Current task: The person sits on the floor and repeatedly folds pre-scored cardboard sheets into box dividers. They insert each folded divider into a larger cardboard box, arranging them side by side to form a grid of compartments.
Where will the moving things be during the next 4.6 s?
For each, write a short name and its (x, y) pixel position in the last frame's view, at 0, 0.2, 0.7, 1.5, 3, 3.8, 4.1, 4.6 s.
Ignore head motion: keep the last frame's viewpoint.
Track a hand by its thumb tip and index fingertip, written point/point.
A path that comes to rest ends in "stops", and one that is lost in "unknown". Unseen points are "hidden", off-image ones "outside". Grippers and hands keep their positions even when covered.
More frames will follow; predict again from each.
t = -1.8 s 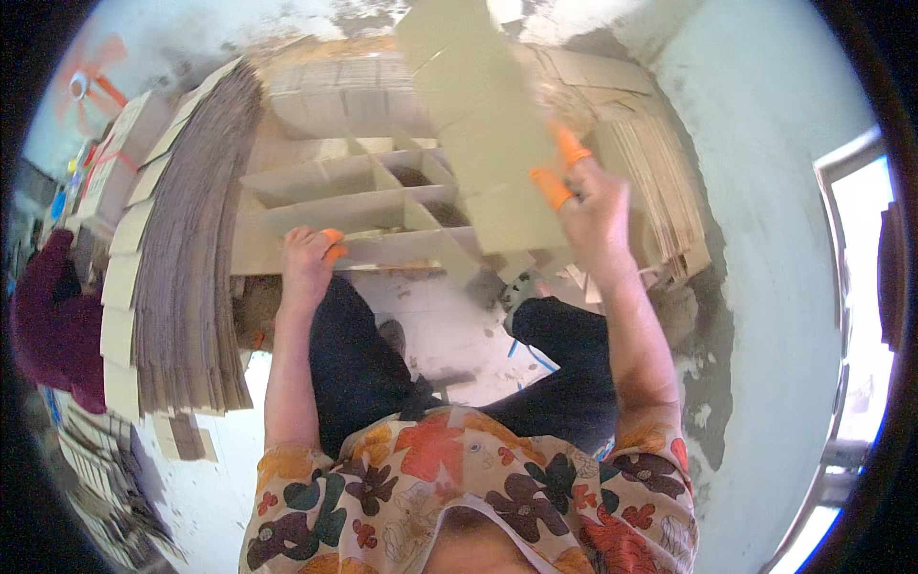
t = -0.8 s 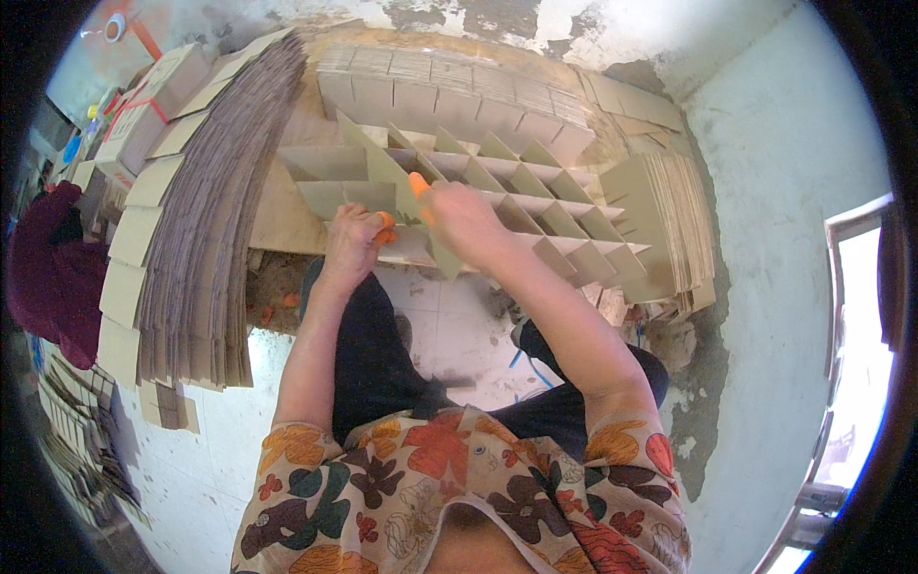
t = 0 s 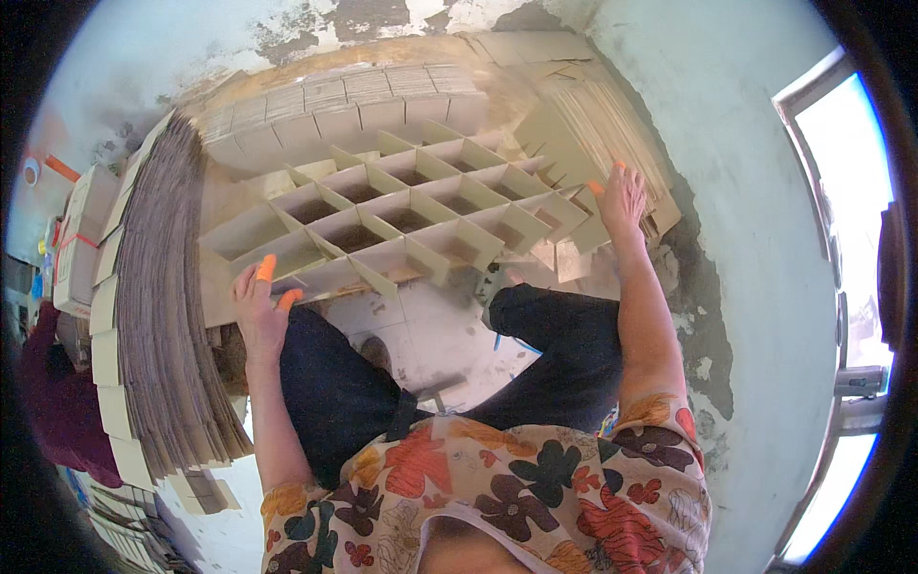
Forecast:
assembled cardboard divider grid: (402, 215) (402, 215) (368, 224) (407, 210) (370, 218) (363, 220) (291, 165) (99, 341)
short slotted cardboard strip: (559, 161) (569, 168) (510, 86) (265, 221) hidden hidden hidden hidden
left hand: (297, 293)/(273, 257) (289, 290)/(260, 260) (273, 290)/(258, 274) (280, 289)/(270, 280) (315, 256)/(289, 200) (291, 235)/(288, 197) (223, 256)/(230, 208) (115, 305)/(113, 291)
right hand: (597, 179)/(607, 162) (602, 189)/(612, 175) (542, 135)/(576, 88) (296, 224)/(292, 213) (414, 178)/(446, 149) (435, 217)/(420, 195) (484, 150)/(475, 114) (614, 186)/(623, 165)

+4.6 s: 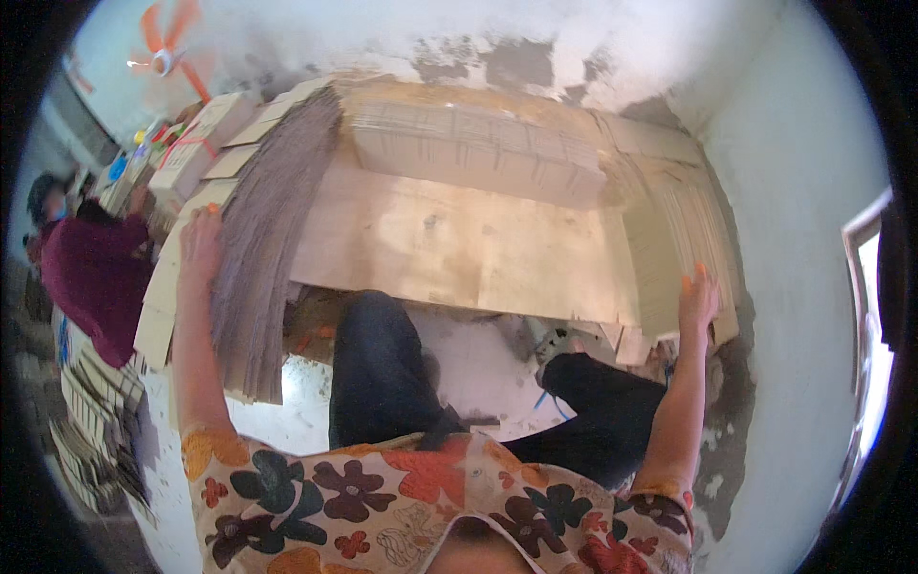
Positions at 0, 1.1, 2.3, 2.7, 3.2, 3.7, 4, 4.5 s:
assembled cardboard divider grid: (184, 244) (211, 183) stops
long slotted cardboard strip: hidden (491, 164) (480, 209) (494, 228) (491, 236) (488, 237) (491, 241) (505, 247)
short slotted cardboard strip: (653, 265) (726, 190) (627, 178) (604, 171) (606, 169) (597, 169) (603, 171) (611, 178)
left hand: (211, 224)/(214, 211) (475, 196)/(468, 184) (560, 222)/(566, 219) (573, 237)/(580, 233) (566, 241)/(572, 235) (564, 248)/(568, 242) (561, 247)/(565, 239) (580, 258)/(587, 247)
right hand: (687, 282)/(698, 264) (706, 239)/(724, 238) (631, 232)/(658, 206) (612, 251)/(630, 210) (609, 251)/(627, 214) (607, 253)/(631, 213) (611, 257)/(637, 215) (617, 264)/(637, 225)

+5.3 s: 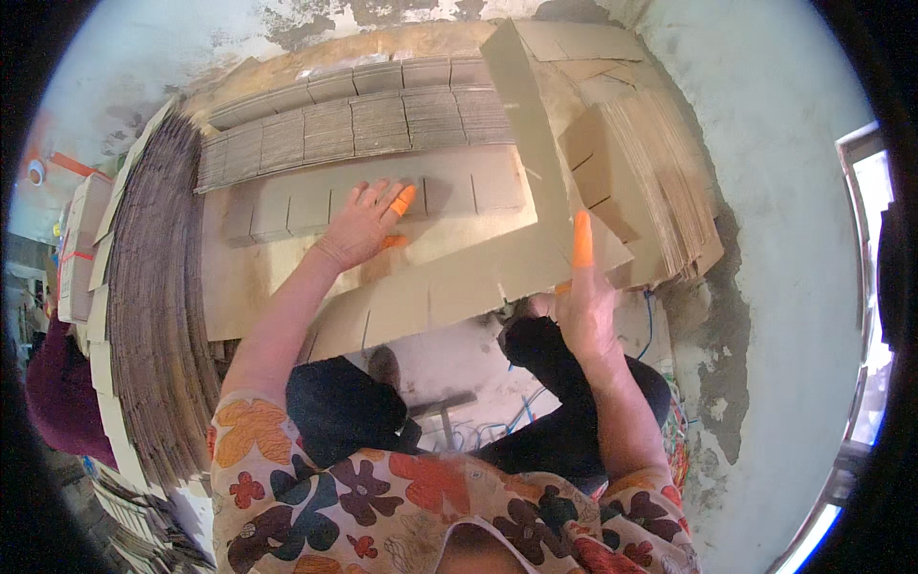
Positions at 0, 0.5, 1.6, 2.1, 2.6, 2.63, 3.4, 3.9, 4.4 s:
long slotted cardboard strip: (438, 291) (447, 283) (450, 281) (467, 270) (467, 256) (467, 255) (456, 257) (448, 263) (451, 264)
short slotted cardboard strip: (534, 143) (546, 127) (543, 118) (541, 121) (538, 109) (540, 107) (530, 111) (527, 119) (531, 136)
stack of long slotted cardboard strips: (356, 132) (357, 121) (364, 98) stops
long slotted cardboard strip: hidden hidden hidden hidden (351, 127) (351, 127) (350, 142) (363, 172) (411, 197)
left hand: (399, 237)/(406, 190) (407, 185)/(432, 162) (420, 97)/(398, 52) (419, 100)/(390, 60) (430, 103)/(434, 80) (430, 100)/(434, 79) (435, 122)/(433, 117) (461, 145)/(460, 146) (515, 186)/(498, 173)
right hand: (568, 281)/(583, 219) (568, 277)/(592, 218) (571, 278)/(588, 210) (563, 267)/(588, 201) (569, 253)/(585, 188) (568, 252)/(585, 187) (563, 251)/(579, 180) (554, 247)/(568, 181) (553, 248)/(561, 187)

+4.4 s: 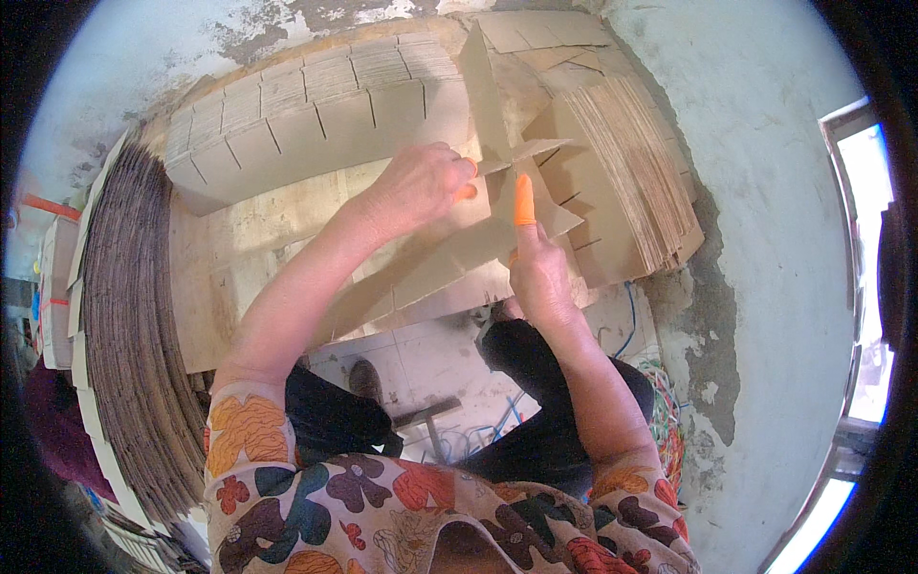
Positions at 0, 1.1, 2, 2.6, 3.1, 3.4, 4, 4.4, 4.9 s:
long slotted cardboard strip: (416, 280) (404, 279) (398, 300) (392, 310) (388, 311) (383, 316) (382, 312) (382, 312) (395, 309)
short slotted cardboard strip: (491, 136) (466, 135) (460, 138) (465, 180) (465, 180) (458, 187) (474, 195) (494, 209) (494, 209)
long slotted cardboard strip: (366, 215) (372, 257) (372, 257) (372, 257) (372, 257) (372, 257) (361, 250) (310, 267) (310, 267)
long slotted cardboard strip: (316, 141) (297, 152) (290, 170) (307, 215) (305, 218) (297, 227) (282, 232) stops
left hand: (475, 193)/(456, 181) (385, 99)/(383, 92) (393, 124)/(394, 121) (404, 165)/(397, 157) (404, 169)/(413, 153) (402, 163)/(396, 142) (384, 228)/(373, 215) (355, 249)/(342, 211) (330, 303)/(317, 276)
right hand: (522, 253)/(525, 190) (511, 260)/(509, 202) (513, 271)/(510, 211) (514, 288)/(509, 259) (508, 285)/(501, 250) (511, 272)/(499, 212) (519, 267)/(510, 247) (555, 246)/(546, 212) (614, 213)/(619, 196)

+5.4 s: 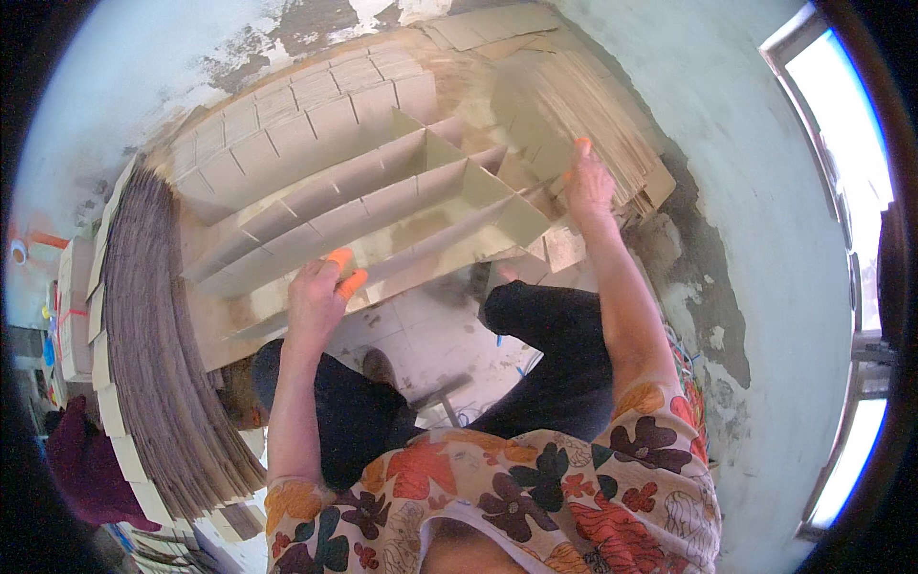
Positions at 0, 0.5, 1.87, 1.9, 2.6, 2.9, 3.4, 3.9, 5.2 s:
long slotted cardboard strip: (394, 261) (395, 258) (354, 292) (353, 292) (349, 288) (349, 289) (350, 288) (353, 289) (374, 275)
bunch of short slotted cardboard strips: (538, 129) (526, 132) (460, 203) stops
short slotted cardboard strip: hidden hidden (438, 156) (435, 157) (430, 155) (429, 163) (412, 178) (410, 177) (392, 184)
left hand: (361, 277)/(347, 257) (356, 267)/(357, 252) (426, 245)/(420, 232) (426, 244)/(420, 232) (426, 241)/(418, 232) (428, 243)/(420, 233) (425, 236)/(418, 228) (421, 240)/(415, 232) (377, 274)/(359, 255)
right hand: (575, 171)/(581, 145) (586, 145)/(591, 135) (497, 159)/(501, 143) (495, 161)/(501, 148) (491, 167)/(513, 165) (486, 173)/(491, 162) (471, 176)/(471, 171) (482, 207)/(472, 196) (571, 116)/(580, 102)

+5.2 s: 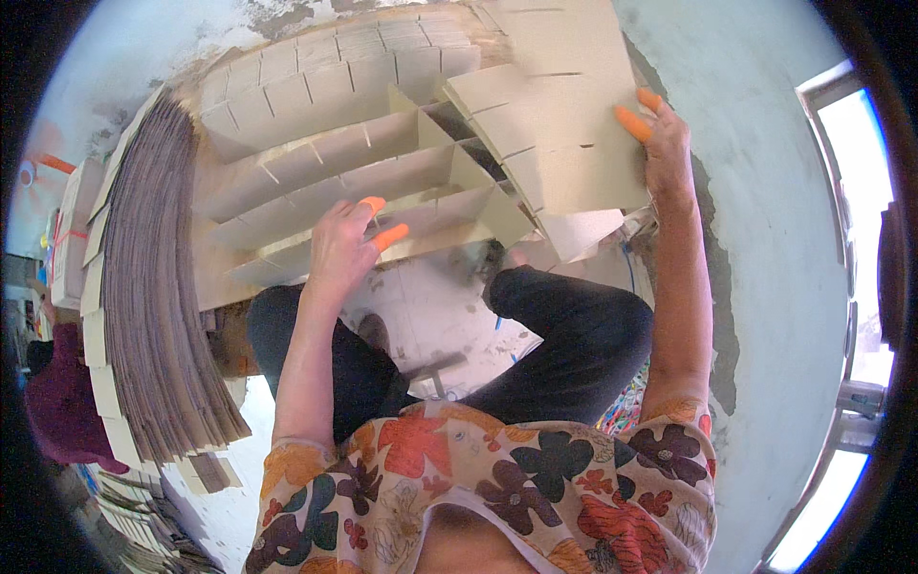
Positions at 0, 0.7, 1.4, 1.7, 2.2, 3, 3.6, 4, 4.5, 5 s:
long slotted cardboard strip: (394, 230) (394, 239) (396, 240) (398, 237) (399, 236) (363, 251) stops
short slotted cardboard strip: (581, 100) (419, 139) (399, 161) (400, 176) (411, 189) stops
short slotted cardboard strip: hidden hidden (530, 149) (530, 149) (542, 159) (369, 152) (351, 184) (341, 184) (366, 208) (360, 205)
left hand: (397, 230)/(382, 208) (391, 227)/(386, 221) (394, 221)/(390, 215) (394, 220)/(389, 212) (387, 232)/(371, 212) (350, 241)/(347, 236) (358, 237)/(354, 227) (355, 235)/(354, 224) (356, 239)/(353, 227) (337, 255)/(319, 232)
right hand: (614, 108)/(623, 98) (468, 135)/(445, 104) (458, 186)/(459, 175) (453, 215)/(449, 205) (574, 156)/(588, 155) (414, 135)/(412, 108) (374, 168)/(371, 159) (386, 189)/(393, 170) (412, 204)/(409, 191) (576, 158)/(586, 162)

